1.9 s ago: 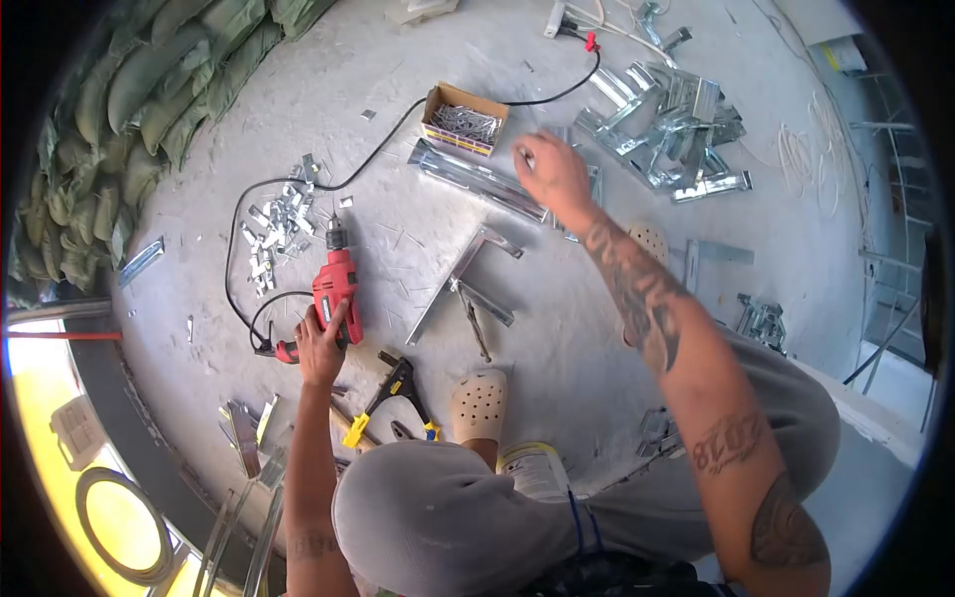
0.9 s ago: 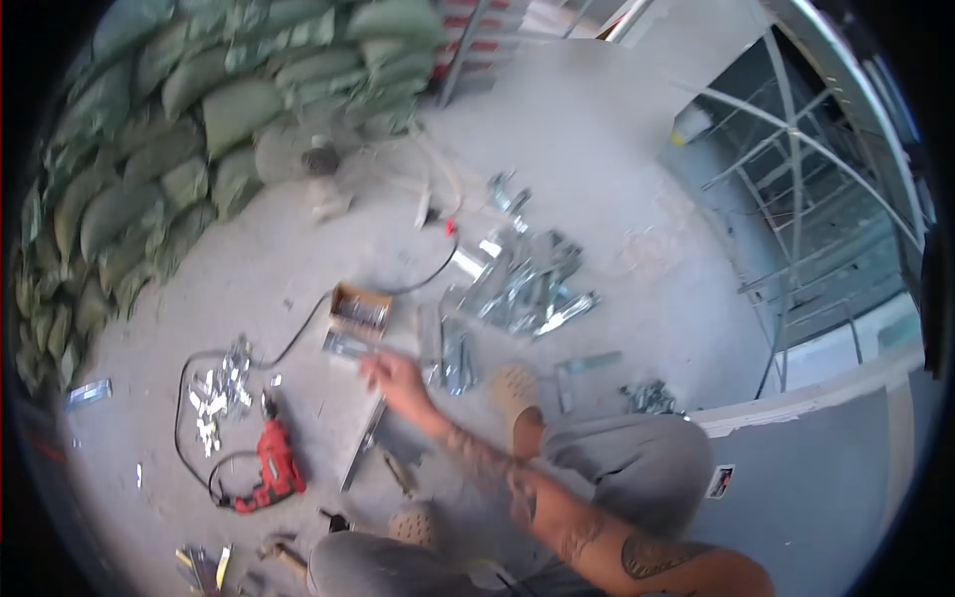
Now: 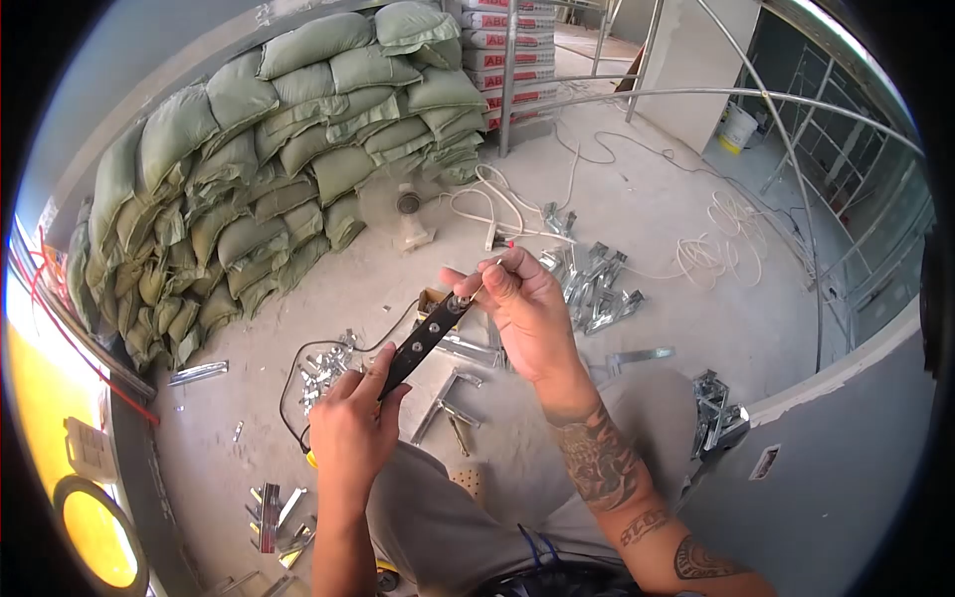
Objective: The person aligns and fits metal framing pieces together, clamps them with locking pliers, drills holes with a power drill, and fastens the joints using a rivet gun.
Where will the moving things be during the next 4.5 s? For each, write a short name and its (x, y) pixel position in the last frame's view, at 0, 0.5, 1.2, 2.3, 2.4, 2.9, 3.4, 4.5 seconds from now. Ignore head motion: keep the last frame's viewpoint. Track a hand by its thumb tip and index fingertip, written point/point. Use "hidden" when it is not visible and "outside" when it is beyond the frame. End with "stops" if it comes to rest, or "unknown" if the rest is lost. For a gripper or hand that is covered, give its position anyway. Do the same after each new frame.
black rivet gun with yellow handles: (412, 352) (421, 371) (439, 331) (424, 420) (423, 418) (429, 420) (429, 419) (438, 418)
small blind rivet: (492, 266) (473, 303) (385, 252) hidden hidden hidden hidden hidden
left hand: (399, 392)/(386, 348) (416, 407)/(399, 364) (406, 370)/(388, 364) (406, 457)/(414, 460) (408, 457)/(416, 460) (416, 457)/(422, 461) (424, 460)/(428, 465) (421, 445)/(436, 453)
right hand: (492, 267)/(484, 274) (462, 313)/(467, 290) (454, 359)/(400, 313) (407, 425)/(424, 418) (406, 423)/(421, 417) (411, 424)/(425, 438) (425, 420)/(444, 436) (470, 414)/(469, 419)

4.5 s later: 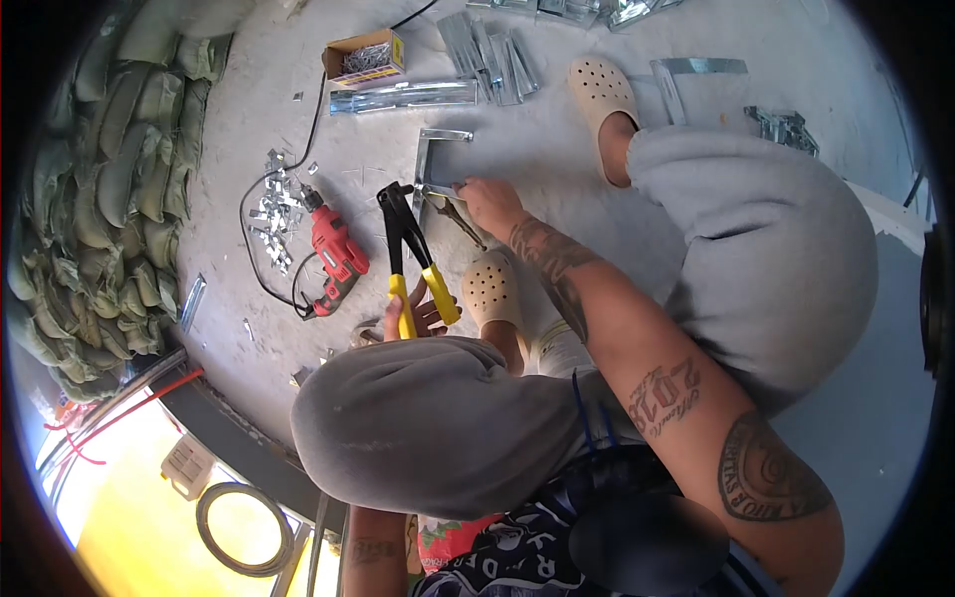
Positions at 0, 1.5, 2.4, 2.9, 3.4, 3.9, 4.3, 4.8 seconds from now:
black rivet gun with yellow handles: (406, 242) (412, 235) (416, 232) (406, 233) (415, 233) (410, 231) (415, 229) (410, 223)
left hand: (396, 296)/(430, 277) (431, 288)/(430, 296) (440, 285)/(419, 253) (413, 280)/(393, 262) (432, 276)/(417, 270) (419, 279)/(422, 284) (438, 288)/(426, 261) (439, 267)/(440, 269)
right hand: (460, 191)/(463, 195) (394, 250)/(411, 249) (398, 250)/(400, 250) (423, 219)/(413, 246) (397, 254)/(406, 254) (423, 222)/(408, 243) (396, 253)/(405, 249) (390, 246)/(400, 245)

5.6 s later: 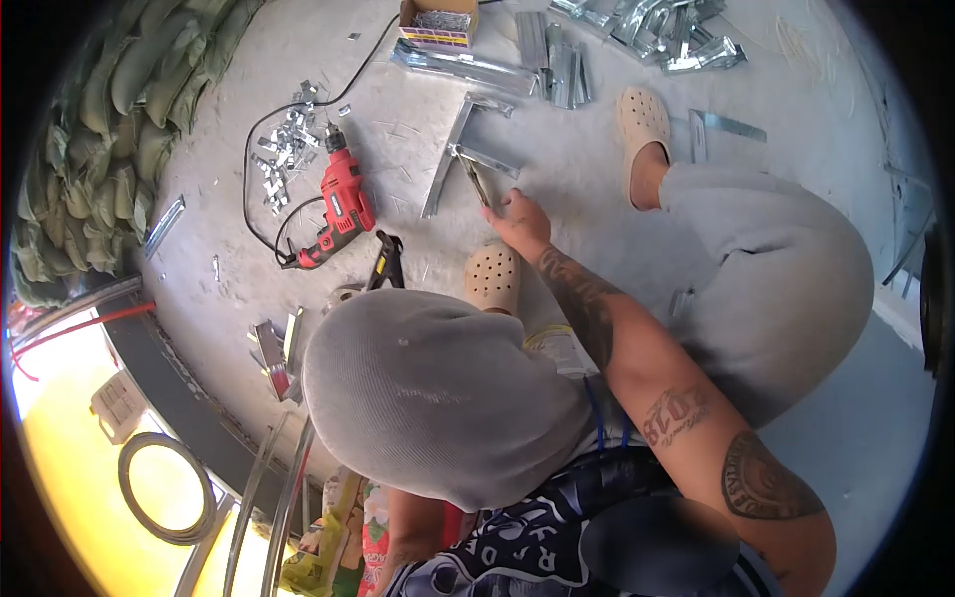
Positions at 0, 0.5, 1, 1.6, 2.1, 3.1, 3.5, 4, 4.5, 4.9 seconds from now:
black rivet gun with yellow handles: (386, 269) (420, 276) stops
F-shaped metal frame assembly: (457, 149) (446, 130) (448, 127) (458, 156) (468, 139) outside outside outside (238, 109) (290, 408)
locking C-clamp pliers: (476, 182) (459, 166) (460, 163) (461, 203) (459, 208) (446, 221) stops
left hand: (384, 334)/(396, 336) (444, 237)/(457, 241) (462, 205)/(472, 212) (462, 201)/(489, 211) (458, 223)/(466, 240) (343, 118)/(341, 64) (364, 147)/(379, 52) (355, 114)/(357, 55) (252, 142)/(276, 141) (301, 407)/(303, 377)
right hand: (488, 209)/(508, 204) (462, 201)/(475, 200) (460, 192)/(477, 191) (476, 167)/(481, 160) (493, 143)/(489, 135) (492, 67)/outside (554, 124)/(516, 58) (519, 69)/outside (547, 115)/outside (659, 172)/(590, 33)

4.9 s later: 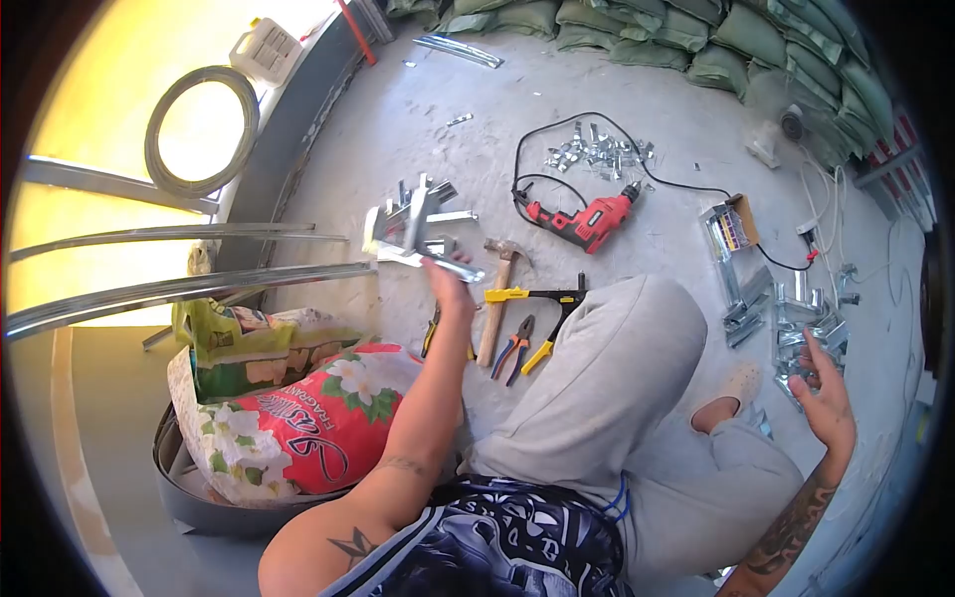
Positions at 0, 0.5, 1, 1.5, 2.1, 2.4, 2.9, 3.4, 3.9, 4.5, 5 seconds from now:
F-shaped metal frame assembly: (410, 248) (386, 257) stops
long L-shaped metal channel: (722, 266) (722, 266) (722, 266) (725, 257) (688, 293) (675, 309) stops
short metal channel: hidden hidden (760, 289) (760, 289) (760, 289) (760, 289) (756, 279) (764, 277) (774, 273) (738, 310) (722, 306)
left hand: (422, 259)/(447, 249) (468, 295)/(483, 298) (719, 228)/(710, 231) (713, 293)/(728, 284) (668, 335)/(669, 341) (724, 345)/(723, 337) (745, 296)/(736, 270) (724, 303)/(714, 291) (766, 298)/(761, 288) (732, 330)/(715, 305) (722, 328)/(711, 310)
right hand: (793, 382)/(812, 329) (794, 401)/(809, 343) (721, 403)/(732, 366) (742, 344)/(760, 321) (726, 371)/(738, 333) (759, 378)/(772, 344) (809, 371)/(822, 345) (854, 387)/(866, 370) (867, 375)/(880, 365) (809, 392)/(823, 356) (813, 392)/(818, 356)

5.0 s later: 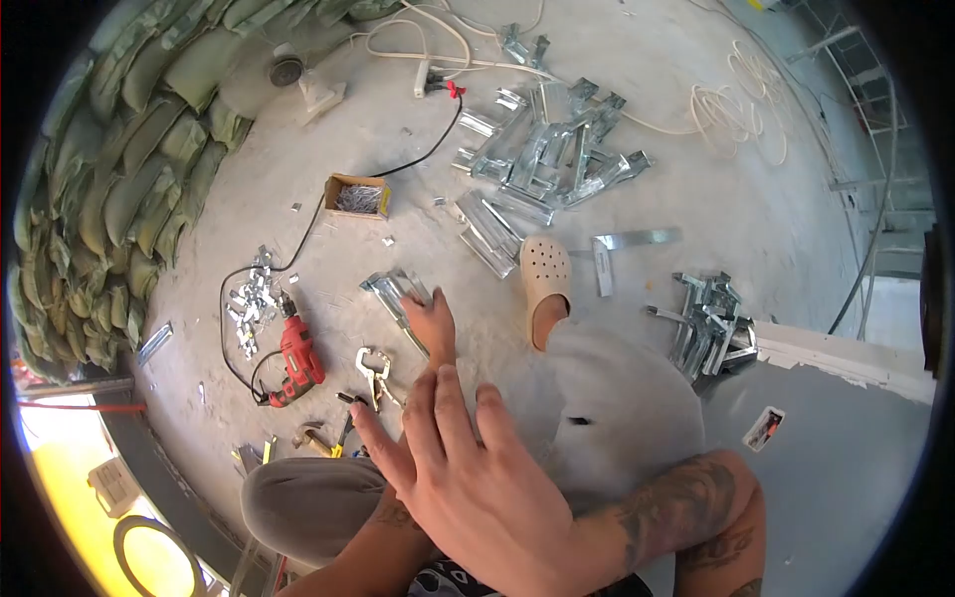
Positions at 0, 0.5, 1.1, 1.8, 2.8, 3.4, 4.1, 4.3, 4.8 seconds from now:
long L-shaped metal channel: (394, 307) (392, 297) (495, 309) (493, 279) (475, 143) (401, 183) (334, 301) (274, 291) (331, 295)
short metal channel: (410, 290) (414, 323) hidden hidden (251, 501) (259, 510) (178, 412) (194, 402) (318, 501)
left hand: (442, 289)/(418, 293) (435, 336)/(411, 336) (494, 344)/(472, 329) (489, 322)/(469, 308) (165, 460)/(273, 415) (190, 446)/(269, 448) (143, 417)/(166, 348) (154, 406)/(182, 345) (240, 459)/(350, 432)
right hand: (409, 457)/(373, 401) (430, 477)/(397, 435) (431, 475)/(402, 432) (431, 438)/(441, 421) (564, 126)/(367, 157) (430, 175)/(324, 230) (268, 448)/(264, 346) (238, 468)/(213, 360) (375, 444)/(329, 355)

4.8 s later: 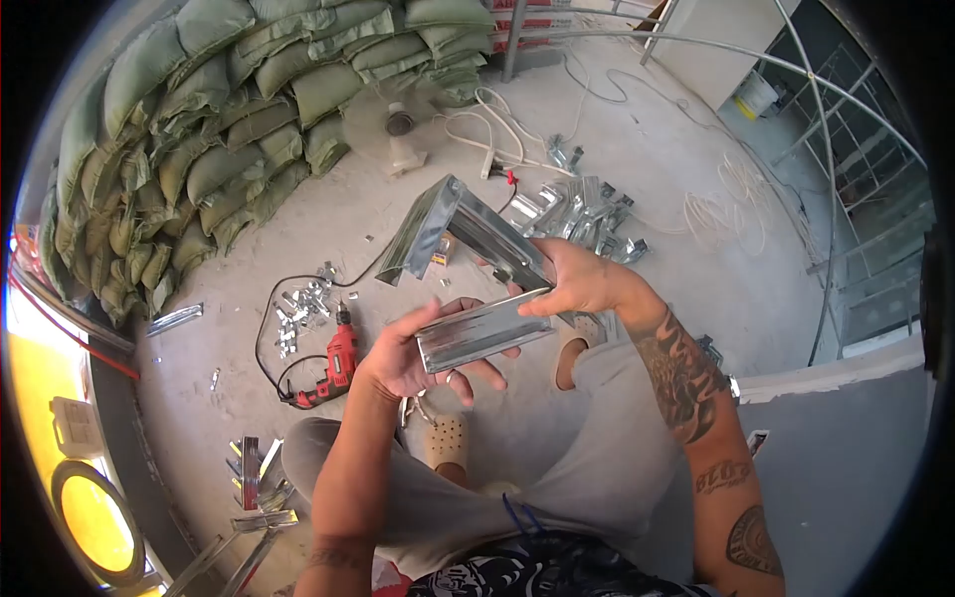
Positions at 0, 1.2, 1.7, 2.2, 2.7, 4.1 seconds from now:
long L-shaped metal channel: (492, 239) (492, 243) (487, 245) (488, 247) (507, 250) (542, 296)
short metal channel: (483, 331) (506, 327) (485, 334) (488, 304) (487, 302) (497, 341)
left hand: (434, 290)/(499, 308) (490, 315)/(519, 293) (489, 294)/(515, 329) (499, 316)/(481, 305) (499, 325)/(474, 304) (476, 352)/(470, 314)
right hand: (521, 309)/(494, 263) (526, 250)/(505, 247) (515, 264)/(501, 247) (513, 268)/(502, 242) (523, 295)/(511, 252) (529, 355)/(510, 307)

